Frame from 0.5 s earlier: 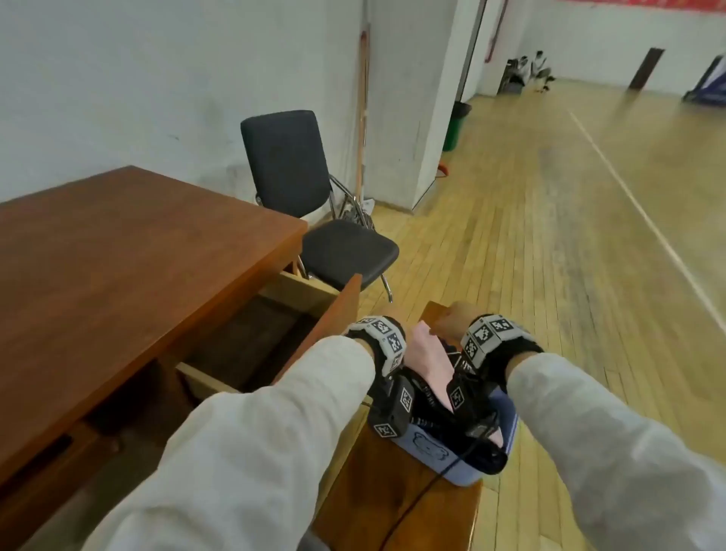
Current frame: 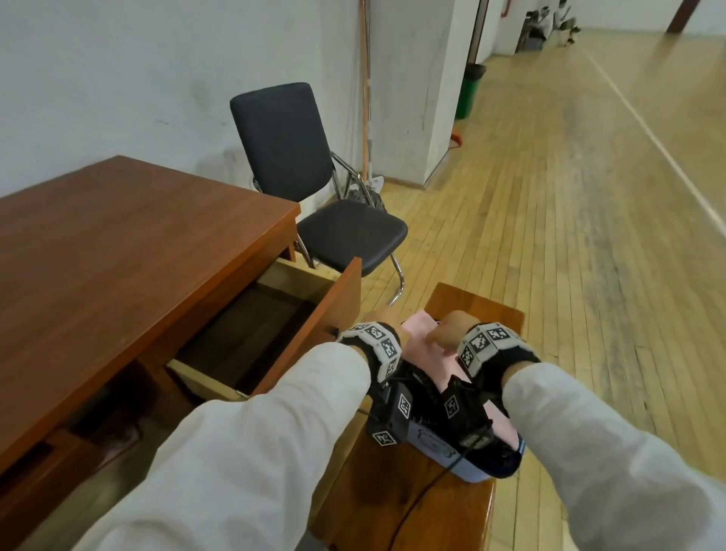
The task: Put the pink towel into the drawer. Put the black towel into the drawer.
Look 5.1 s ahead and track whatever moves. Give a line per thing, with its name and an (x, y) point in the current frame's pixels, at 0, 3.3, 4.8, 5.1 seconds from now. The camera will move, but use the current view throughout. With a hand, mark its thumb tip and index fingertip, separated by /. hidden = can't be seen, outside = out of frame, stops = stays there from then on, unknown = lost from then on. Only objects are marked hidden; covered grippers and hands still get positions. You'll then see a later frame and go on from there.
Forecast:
pink towel: (437, 359) (249, 371) stops
black towel with white lines: hidden (430, 330) (445, 365) (417, 310)
left hand: (407, 334)/(396, 337) (237, 356)/(238, 351) (430, 325)/(422, 333) (386, 252)/(385, 237)
right hand: (421, 342)/(433, 343) (290, 346)/(298, 348) (465, 343)/(457, 336) (446, 341)/(446, 346)

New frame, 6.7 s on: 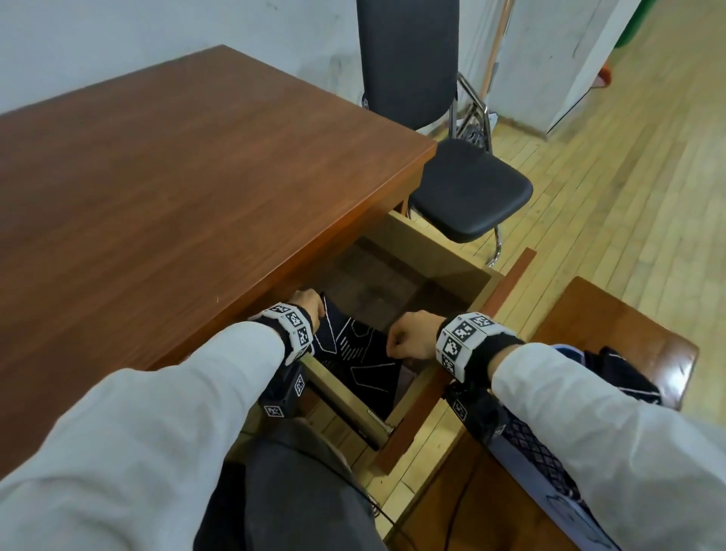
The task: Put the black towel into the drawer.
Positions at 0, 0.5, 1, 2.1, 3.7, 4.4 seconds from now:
black towel with white lines: (356, 354) (358, 357) (374, 362) stops
black towel with white hexagon pattern: (622, 375) (622, 375) (622, 375) (600, 430) (717, 298) (441, 308)
left hand: (308, 316)/(320, 313) (304, 320)/(309, 315) (321, 317)/(332, 313) (483, 325)/(484, 326) outside (380, 260)/(373, 259)
right hand: (391, 352)/(390, 356) (402, 366)/(397, 374) (390, 334)/(383, 341) (603, 397)/(600, 407) (706, 333)/(657, 343) (506, 306)/(527, 272)

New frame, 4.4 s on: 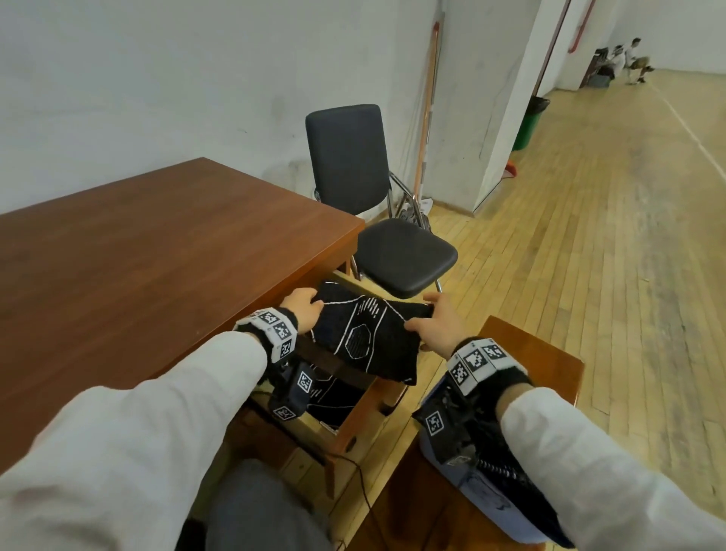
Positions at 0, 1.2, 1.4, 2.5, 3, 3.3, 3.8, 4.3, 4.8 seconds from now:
black towel with white hexagon pattern: (365, 332) (310, 376) (310, 376) (330, 405) stops
black towel with white lines: hidden (488, 382) (488, 382) hidden (498, 435) (503, 415) (522, 361) (433, 312) (342, 350)
left hand: (320, 301)/(316, 303) (270, 360)/(284, 353) (273, 361)/(282, 357) (329, 339)/(335, 336) (385, 343)/(385, 340) (407, 345)/(412, 342) (492, 328)/(469, 283) (395, 246)/(395, 250) (299, 315)/(305, 303)
right hand: (406, 324)/(420, 301) (355, 375)/(352, 370) (359, 378)/(354, 375) (438, 336)/(437, 340) (454, 399)/(485, 391) (508, 366)/(509, 378) (519, 306)/(519, 312) (473, 329)/(484, 336) (386, 324)/(383, 316)

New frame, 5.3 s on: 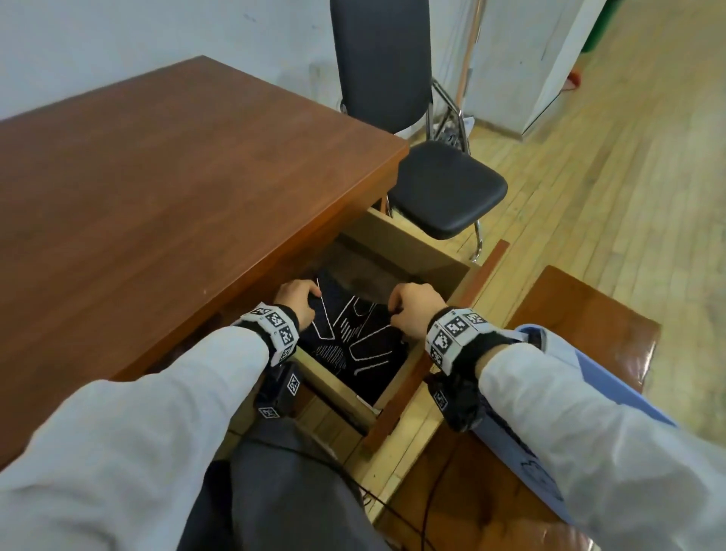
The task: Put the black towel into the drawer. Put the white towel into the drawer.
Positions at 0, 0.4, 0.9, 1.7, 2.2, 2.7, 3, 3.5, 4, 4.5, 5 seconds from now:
black towel with white lines: (353, 335) (346, 338) (346, 338) (354, 377) stops
white towel: (560, 352) (560, 352) (560, 352) (560, 352) (560, 352) (555, 382) (587, 398) (639, 389) (600, 240) (392, 326) (347, 322)
left hand: (301, 307)/(316, 294) (298, 313)/(312, 305) (298, 318)/(295, 313) (319, 304)/(317, 293) (463, 313)/(458, 299) (508, 338)/(502, 328) (583, 351)/(556, 358) (668, 342)/(656, 328) (554, 189)/(552, 201) (326, 285)/(333, 277) (299, 310)/(311, 306)
right hand: (394, 317)/(392, 311) (396, 336)/(390, 332) (402, 354)/(404, 351) (391, 310)/(387, 315) (550, 319)/(543, 325) (553, 379)/(562, 390) (593, 357)/(597, 382) (672, 348)/(636, 359) (608, 299)/(587, 310) (441, 300)/(449, 296) (380, 313)/(400, 327)

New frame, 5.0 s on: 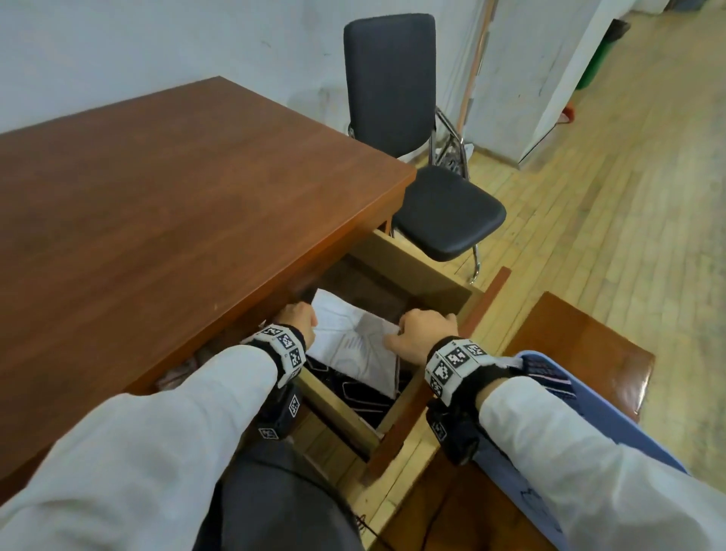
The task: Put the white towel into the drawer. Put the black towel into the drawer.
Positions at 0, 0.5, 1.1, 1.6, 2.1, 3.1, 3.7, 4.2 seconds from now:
white towel: (354, 342) (347, 350) (351, 357) (370, 402) stops
black towel with pink lattice pattern: (550, 378) (550, 378) (550, 378) (550, 378) (550, 378) (610, 371) (507, 281) (392, 331)
left hand: (303, 327)/(314, 323) (299, 319)/(305, 320) (297, 332)/(298, 332) (321, 319)/(324, 312) (476, 346)/(480, 341) (617, 339)/(626, 349) (497, 205)/(507, 211) (342, 284)/(340, 279)
right hand: (383, 333)/(403, 348) (384, 359)/(402, 362) (401, 362)/(407, 368) (398, 321)/(390, 323) (559, 348)/(548, 354) (619, 369)/(592, 389) (543, 307)/(525, 319) (432, 321)/(442, 317)

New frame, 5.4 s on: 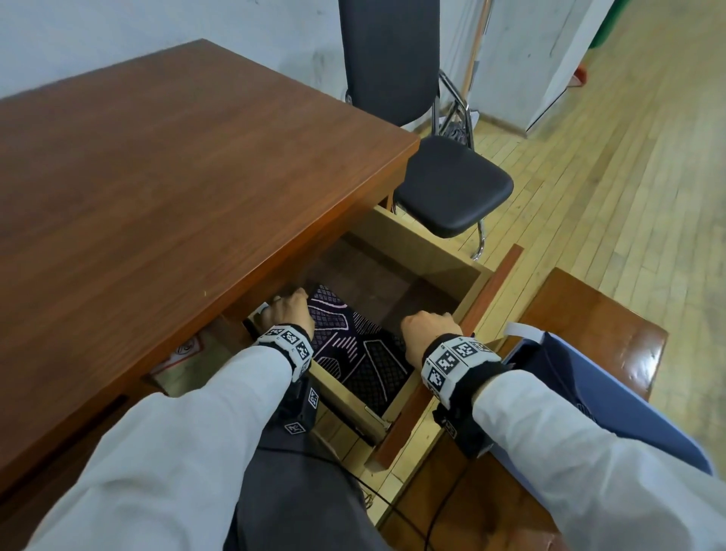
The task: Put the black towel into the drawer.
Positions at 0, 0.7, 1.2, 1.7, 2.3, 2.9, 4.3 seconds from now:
black towel with pink lattice pattern: (356, 348) (355, 347) (356, 349) (349, 368) (349, 368) (349, 368) hidden
plain navy-black towel with white tag: (550, 369) (550, 369) (550, 369) (555, 374) (561, 380) (565, 315) (354, 345)
left hand: (302, 309)/(302, 297) (302, 316)/(303, 312) (314, 310)/(306, 295) (459, 313)/(461, 308) (559, 387)/(530, 386) (604, 298)/(589, 280) (301, 318)/(317, 309)
right hand: (414, 343)/(410, 338) (397, 357)/(405, 356) (390, 342)/(396, 339) (522, 316)/(517, 305) (582, 371)/(579, 383) (614, 302)/(568, 329) (392, 338)/(405, 333)

